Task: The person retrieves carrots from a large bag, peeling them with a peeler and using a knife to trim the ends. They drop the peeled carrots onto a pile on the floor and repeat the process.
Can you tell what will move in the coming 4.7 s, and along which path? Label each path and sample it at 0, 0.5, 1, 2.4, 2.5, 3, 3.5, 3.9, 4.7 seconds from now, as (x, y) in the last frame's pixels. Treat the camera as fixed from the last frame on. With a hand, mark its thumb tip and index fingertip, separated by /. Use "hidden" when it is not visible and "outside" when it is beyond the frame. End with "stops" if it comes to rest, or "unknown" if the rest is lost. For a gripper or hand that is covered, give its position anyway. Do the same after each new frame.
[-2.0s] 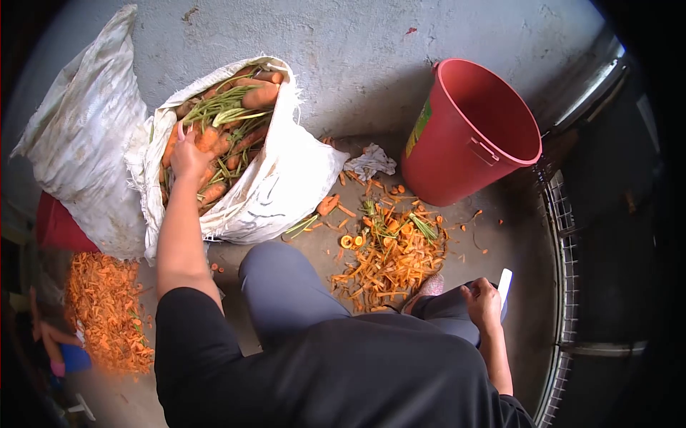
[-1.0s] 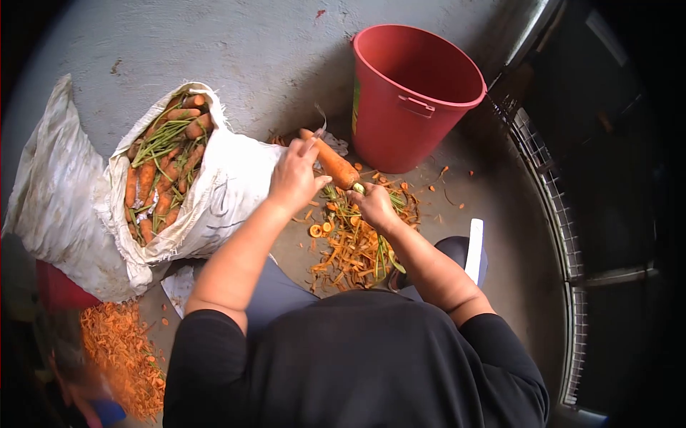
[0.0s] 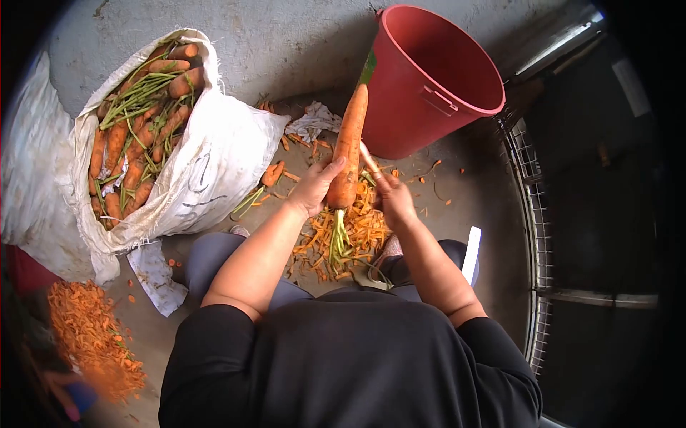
large carrot: (348, 150) (346, 152) (367, 181) (389, 186) (390, 186) (380, 192) (385, 186) (381, 187) (383, 192)
pink Y-shaped peeler: (370, 163) (399, 177) (386, 166) (387, 181) (414, 172) (376, 189) (462, 163) (443, 173) (438, 179)
left hand: (340, 156)/(350, 156) (334, 155)/(340, 158) (344, 170)/(361, 178) (357, 206)/(348, 208) (356, 206)/(347, 210) (350, 208)/(336, 205) (344, 206)/(337, 202) (342, 204)/(334, 197) (349, 219)/(336, 206)
right hand: (376, 172)/(371, 179) (425, 174)/(422, 169) (405, 134)/(405, 137) (409, 162)/(415, 164) (432, 155)/(437, 159) (392, 165)/(400, 169) (482, 160)/(484, 168) (459, 163)/(462, 170) (444, 169)/(448, 170)

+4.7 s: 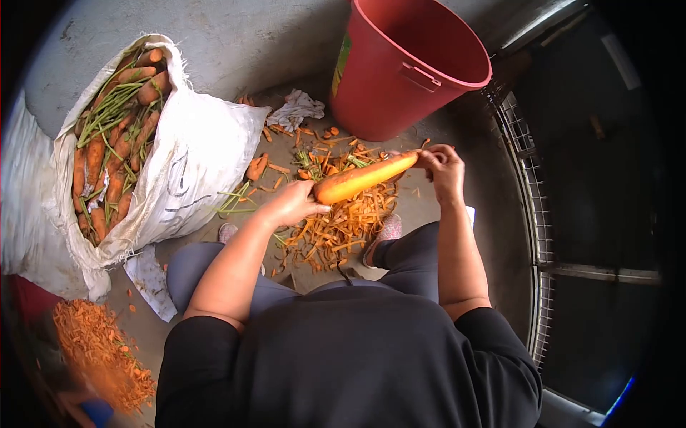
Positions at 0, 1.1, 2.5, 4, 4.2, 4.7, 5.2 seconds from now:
large carrot: (364, 178) (366, 211) (368, 210) (353, 240) (345, 224) (360, 233) (364, 232)
pink Y-shaped peeler: (423, 159) (365, 208) (406, 221) (407, 186) (445, 158) (422, 171) (368, 237)
left hand: (329, 210)/(316, 197) (334, 235)/(315, 226) (321, 267)/(317, 250) (333, 289)/(329, 262) (318, 286)/(312, 261) (334, 284)/(326, 259) (344, 271)/(331, 258)
right hand: (429, 149)/(433, 149) (389, 176)/(396, 181) (426, 167)/(416, 167) (429, 152)/(433, 157) (471, 140)/(472, 150) (450, 150)/(451, 155) (385, 189)/(392, 198)

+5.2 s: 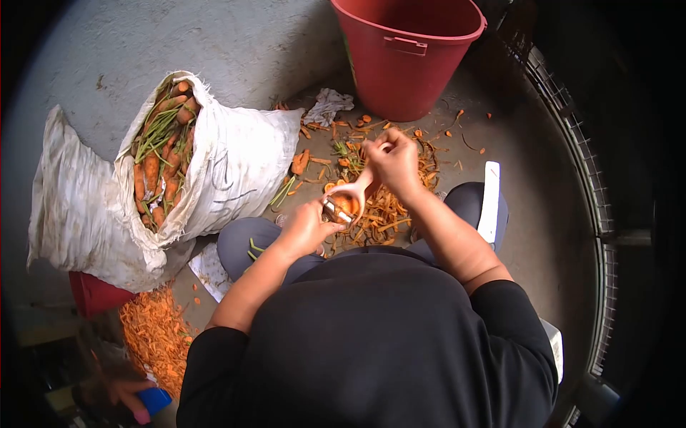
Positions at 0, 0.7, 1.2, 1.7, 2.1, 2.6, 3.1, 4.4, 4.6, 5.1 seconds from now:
large carrot: (359, 187) (359, 169) (355, 171) (345, 179) (348, 188) (352, 186) (348, 188) (345, 180) (347, 184) (350, 192)
pink Y-shaped peeler: (357, 188) (403, 182) (363, 177) (423, 116) (368, 157) (350, 185) (359, 173) (351, 189) (384, 145) (354, 181)
left hand: (343, 224)/(333, 215) (331, 216)/(326, 207) (337, 218)/(327, 220) (324, 232)/(331, 222) (338, 223)/(343, 207) (331, 231)/(335, 215) (332, 224)/(331, 204) (334, 221)/(329, 220) (330, 227)/(337, 216) (335, 228)/(338, 221)
right hand: (363, 143)/(373, 151) (389, 126)/(381, 131) (360, 121)/(375, 135) (438, 82)/(447, 94) (375, 105)/(388, 112) (346, 130)/(367, 141) (361, 120)/(383, 134) (349, 131)/(363, 146) (396, 99)/(406, 110) (354, 125)/(372, 138)

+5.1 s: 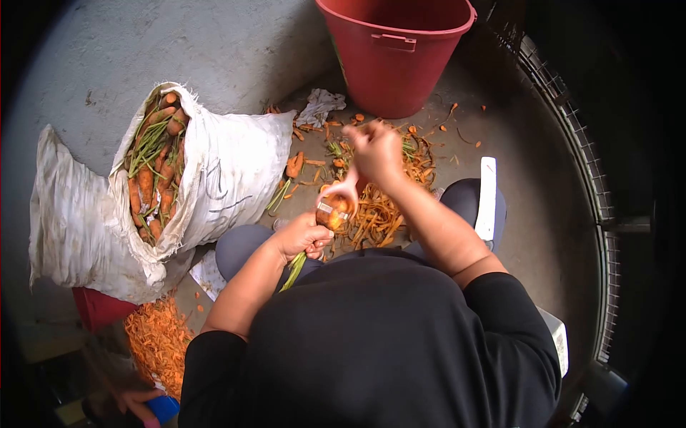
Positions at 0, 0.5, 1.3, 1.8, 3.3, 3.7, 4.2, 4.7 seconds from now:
large carrot: (343, 198) (338, 189) (339, 196) (340, 194) (348, 212) (350, 151) (337, 147) (337, 186)
pink Y-shaped peeler: (346, 187) (342, 197) (362, 154) (347, 186) (397, 184) (387, 177) (359, 197) (410, 126)
left hand: (330, 236)/(333, 228) (328, 234)/(332, 219) (328, 237)/(328, 215) (329, 229)/(326, 214) (323, 218)/(325, 207) (315, 214)/(318, 175) (313, 182)/(322, 174) (319, 228)/(315, 203)
right hand: (344, 130)/(363, 141) (340, 140)/(359, 155) (368, 110)/(382, 124) (346, 135)/(360, 150) (389, 147)/(398, 166) (359, 131)/(361, 151) (333, 143)/(331, 142) (430, 94)/(434, 110)

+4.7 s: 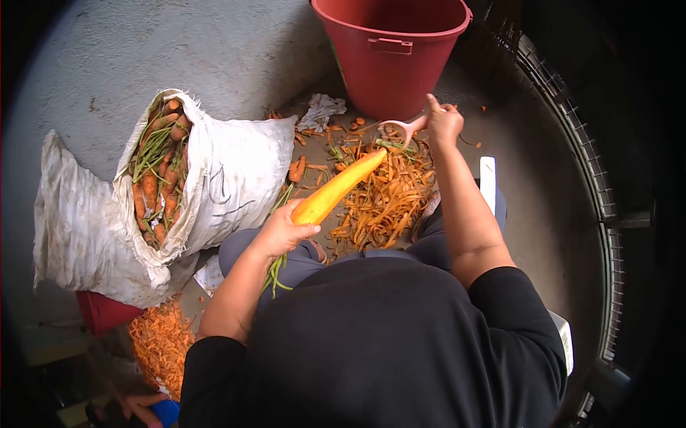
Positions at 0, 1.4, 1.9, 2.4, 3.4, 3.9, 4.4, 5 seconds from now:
large carrot: (337, 188) (323, 211) (323, 198) (350, 109) (364, 170) (354, 167) (357, 167) (322, 134)
pink Y-shaped peeler: (408, 128) (366, 172) (398, 143) (366, 142) (357, 194) (348, 190) (348, 192) (338, 162)
black-handled kitchen knife: (488, 187) (488, 187) (488, 187) (488, 187) (426, 170) (385, 137) (389, 142) (369, 153)
left hand: (320, 230)/(315, 206) (296, 237)/(303, 210) (299, 230)/(289, 206) (344, 173)/(343, 141) (334, 208)/(334, 181) (329, 201)/(328, 176) (329, 201)/(328, 176) (323, 183)/(327, 161)
right hand: (427, 96)/(432, 112) (371, 123)/(381, 135) (416, 110)/(424, 127) (391, 137)/(395, 143) (422, 198)/(425, 183) (387, 140)/(392, 154) (391, 137)/(400, 162) (369, 149)/(374, 164)

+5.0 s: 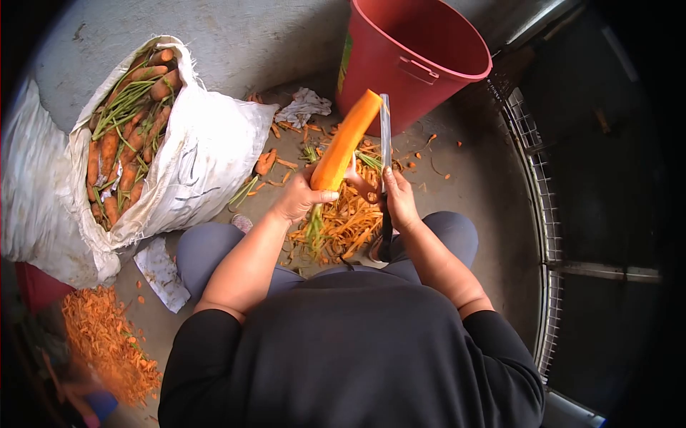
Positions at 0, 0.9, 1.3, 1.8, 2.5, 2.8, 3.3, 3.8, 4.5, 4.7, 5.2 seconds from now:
large carrot: (345, 142) (312, 156) (308, 157) (334, 140) (332, 185) (333, 192) (330, 195) (325, 188) (322, 193) (326, 186) (389, 6)
pink Y-shaped peeler: (355, 177) (331, 166) (326, 164) (317, 175) (306, 190) (280, 192) (276, 199) (273, 206) (304, 213) (307, 213) (283, 185)
black-handled kitchen knife: (386, 174) (298, 180) (302, 173) (370, 134) (365, 174) (367, 194) (339, 163) (339, 166) (352, 185) (345, 190) (455, 80)
left hand: (337, 196)/(340, 172) (306, 148)/(327, 155) (301, 149)/(322, 157) (290, 162)/(285, 164) (305, 162)/(314, 155) (339, 212)/(333, 185) (335, 214)/(327, 200) (323, 200)/(316, 187) (329, 189)/(330, 179) (325, 167)/(329, 168) (288, 147)/(292, 145)
right hand: (384, 169)/(381, 184) (323, 194)/(331, 184) (328, 205)/(325, 167) (356, 130)/(362, 123) (376, 155)/(357, 174) (358, 173)/(353, 187) (341, 201)/(352, 175) (336, 178)/(353, 188) (339, 195)/(339, 190) (335, 208)/(331, 187) (437, 46)/(436, 64)

